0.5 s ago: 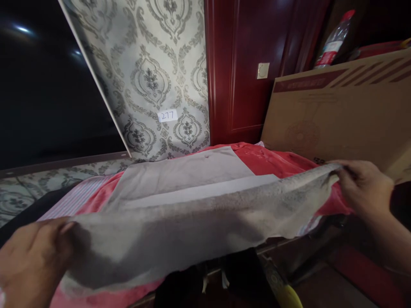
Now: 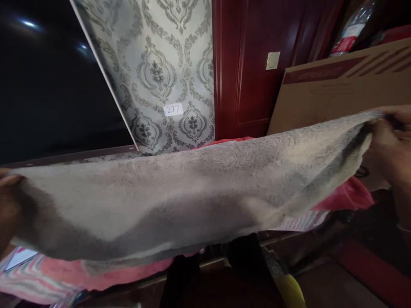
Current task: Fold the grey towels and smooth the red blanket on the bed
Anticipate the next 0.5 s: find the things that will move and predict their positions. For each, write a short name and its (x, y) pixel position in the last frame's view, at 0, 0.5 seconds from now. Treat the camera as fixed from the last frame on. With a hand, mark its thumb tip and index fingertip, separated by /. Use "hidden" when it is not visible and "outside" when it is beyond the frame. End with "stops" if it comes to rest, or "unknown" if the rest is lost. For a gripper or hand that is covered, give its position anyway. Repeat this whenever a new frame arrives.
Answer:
right hand: (366, 122)/(361, 113) (279, 119)/(277, 118)

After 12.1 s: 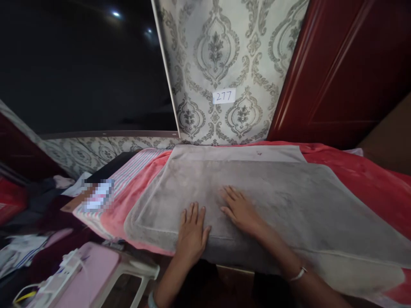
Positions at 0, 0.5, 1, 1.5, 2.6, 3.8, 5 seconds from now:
left hand: (208, 226)/(205, 209) (189, 207)/(190, 194) (169, 209)/(163, 199) (164, 201)/(164, 194) (180, 170)/(179, 164) (206, 173)/(207, 166) (239, 184)/(243, 174)
right hand: (222, 209)/(217, 193) (205, 215)/(199, 207) (198, 219)/(192, 206) (179, 221)/(174, 204) unknown

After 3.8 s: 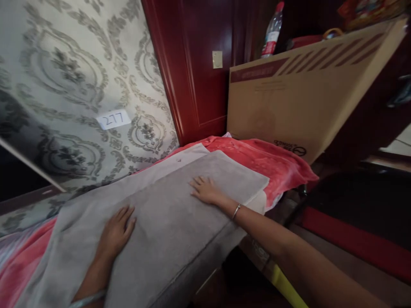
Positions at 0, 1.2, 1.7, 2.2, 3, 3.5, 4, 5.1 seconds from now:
left hand: (133, 219)/(132, 209) (174, 206)/(175, 193) (174, 206)/(174, 194) (105, 225)/(101, 218) (84, 236)/(75, 236) (66, 304)/(66, 282) (113, 301)/(107, 277) (179, 258)/(172, 236)
right hand: (189, 193)/(188, 184) (220, 161)/(222, 157) (214, 162)/(215, 156) (204, 166)/(204, 161) (215, 160)/(217, 157) unknown

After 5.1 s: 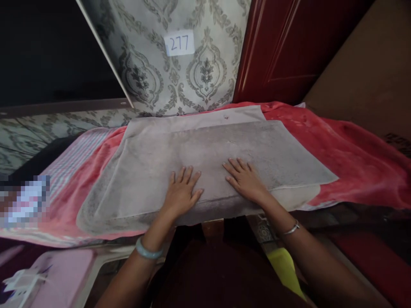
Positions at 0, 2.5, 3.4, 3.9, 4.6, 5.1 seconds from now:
right hand: (225, 177)/(222, 165) (278, 163)/(278, 153) (210, 207)/(200, 190) (215, 144)/(213, 133) (220, 190)/(212, 173) (236, 145)/(233, 133)

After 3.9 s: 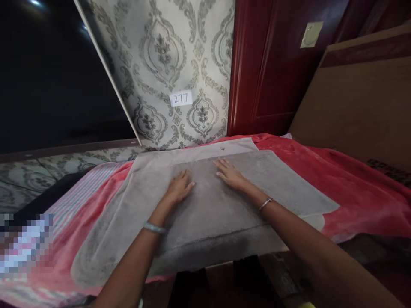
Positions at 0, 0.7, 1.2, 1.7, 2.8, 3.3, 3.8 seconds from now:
left hand: (193, 184)/(191, 173) (200, 185)/(199, 174) (216, 181)/(215, 169) unknown
right hand: (216, 175)/(213, 164) (224, 224)/(214, 205) (235, 176)/(232, 164) (246, 215)/(235, 198) (201, 195)/(195, 185) stops

